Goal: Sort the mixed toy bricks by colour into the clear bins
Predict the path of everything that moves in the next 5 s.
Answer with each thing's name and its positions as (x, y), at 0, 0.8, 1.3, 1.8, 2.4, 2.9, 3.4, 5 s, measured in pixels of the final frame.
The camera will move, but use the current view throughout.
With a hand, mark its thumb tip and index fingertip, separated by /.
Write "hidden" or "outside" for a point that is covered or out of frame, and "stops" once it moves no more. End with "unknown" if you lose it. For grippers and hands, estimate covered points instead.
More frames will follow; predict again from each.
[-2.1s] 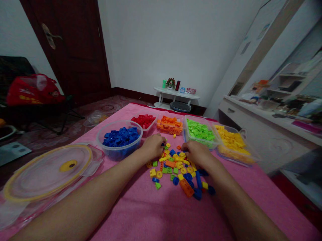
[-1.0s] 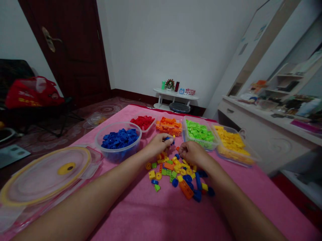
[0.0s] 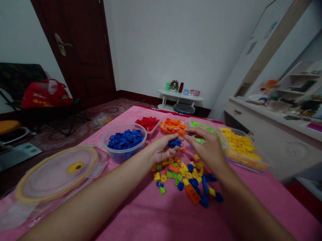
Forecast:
handful of blue bricks: hidden hidden hidden hidden (179, 155) (176, 149) (171, 141) hidden
left hand: (179, 134)/(182, 140) (160, 149)/(161, 151) (170, 156)/(173, 156) (197, 197)/(196, 190) (179, 160)/(184, 159) (180, 143)/(182, 145) (181, 132)/(182, 137) (162, 168)/(165, 166)
right hand: (186, 136)/(184, 133) (202, 179)/(193, 173) (198, 168)/(196, 165) (196, 151)/(195, 151) (198, 160)/(198, 160) (185, 164)/(183, 162) (183, 142)/(181, 136) (172, 164)/(170, 160)

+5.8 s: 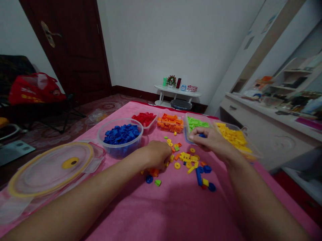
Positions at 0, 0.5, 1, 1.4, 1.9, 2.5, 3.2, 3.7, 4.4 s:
handful of blue bricks: (202, 135) (196, 138) (189, 141) (184, 143) hidden hidden hidden hidden hidden
handful of green bricks: hidden hidden hidden hidden hidden hidden (170, 151) (173, 146) (177, 149)
left hand: (163, 169)/(165, 165) (170, 156)/(173, 155) (173, 137)/(180, 140) (178, 136)/(187, 144) (153, 102)/(152, 112) (154, 155)/(155, 158) (157, 158)/(159, 157) (172, 150)/(173, 148) (165, 144)/(167, 143)
right hand: (189, 139)/(192, 141) (207, 169)/(208, 164) (211, 164)/(212, 165) (179, 150)/(174, 141) (189, 134)/(185, 135) (182, 147)/(177, 148) (171, 152)/(168, 150) (174, 135)/(166, 142) (177, 150)/(177, 147)

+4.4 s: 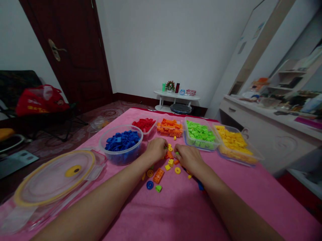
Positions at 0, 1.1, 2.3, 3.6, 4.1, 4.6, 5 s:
handful of green bricks: (177, 153) (206, 118) hidden hidden hidden hidden hidden
small green brick: (158, 188) (158, 188) (158, 188) (175, 143) (190, 141) hidden hidden
blue wheel piece: (150, 185) (150, 185) (150, 185) (150, 185) (150, 185) (163, 178) (175, 172)
blue wheel piece: (213, 191) (213, 191) (213, 191) (213, 191) (213, 191) (213, 191) (212, 178)
left hand: (164, 149)/(167, 148) (171, 127)/(173, 128) (166, 128)/(167, 130) (170, 142)/(174, 140) (171, 150)/(179, 147) (149, 190)/(151, 189) (180, 180)/(174, 178)
right hand: (176, 155)/(176, 152) (219, 105)/(206, 109) (153, 159)/(148, 161) (176, 142)/(174, 150) (188, 128)/(184, 134) (203, 158)/(206, 159) (208, 183)/(212, 180)

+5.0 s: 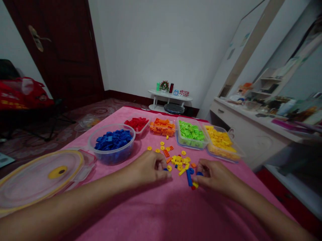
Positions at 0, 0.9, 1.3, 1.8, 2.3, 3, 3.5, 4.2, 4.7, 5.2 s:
blue wheel piece: (166, 170) (121, 125) hidden hidden hidden hidden hidden hidden hidden hidden
round blue brick: hidden (189, 171) (189, 171) (189, 171) (187, 162) (169, 163) (162, 153) hidden hidden hidden
left hand: (170, 178)/(165, 176) (129, 113)/(132, 124) (119, 143)/(126, 141) (115, 146)/(121, 141) (157, 175)/(158, 177) (163, 165)/(166, 166) (164, 144)/(173, 153) (140, 128)/(142, 129) (155, 155)/(157, 155) (154, 149)/(156, 146)
right hand: (196, 179)/(200, 177) (184, 162)/(181, 156) (193, 165)/(192, 165) (196, 171)/(192, 171) (192, 164)/(190, 165) (173, 164)/(171, 164) (165, 157)/(162, 154) (165, 164)/(161, 153) (171, 157)/(168, 158) (162, 154)/(155, 153)

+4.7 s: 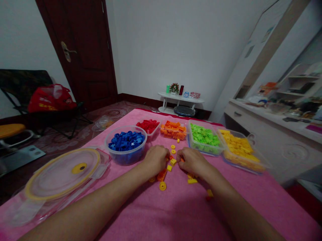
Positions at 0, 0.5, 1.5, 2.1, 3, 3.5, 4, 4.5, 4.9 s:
large orange brick: (162, 175) (162, 175) (162, 175) (169, 166) (193, 131) hidden hidden hidden hidden
handful of orange bricks: hidden hidden (184, 144) (183, 150) (192, 131) hidden hidden hidden hidden
left hand: (167, 159)/(168, 158) (166, 152)/(167, 149) (159, 177)/(170, 179) (169, 176)/(174, 167) (165, 133)/(170, 122) (164, 130)/(168, 127) (154, 166)/(160, 165) (157, 163)/(161, 165) (167, 159)/(173, 152)
right hand: (183, 162)/(180, 163) (174, 158)/(166, 156) (184, 141)/(184, 138) (188, 139)/(180, 142) (196, 123)/(189, 123) (185, 112)/(178, 119) (182, 152)/(183, 151) (194, 158)/(189, 158) (193, 158)/(189, 157)

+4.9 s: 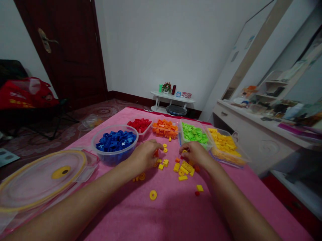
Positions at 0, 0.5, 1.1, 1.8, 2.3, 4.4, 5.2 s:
handful of orange bricks: (156, 153) (158, 152) (163, 154) (165, 150) hidden hidden hidden
left hand: (158, 157)/(164, 151) (160, 158)/(166, 149) (165, 158)/(168, 151) (168, 141)/(171, 142) (179, 113)/(179, 117) (163, 127)/(168, 129) (143, 198)/(146, 174)
right hand: (183, 155)/(179, 154) (178, 160)/(176, 159) (204, 176)/(198, 169) (188, 135)/(186, 133) (190, 143)/(187, 143) (188, 139)/(186, 142) (162, 167)/(161, 152)

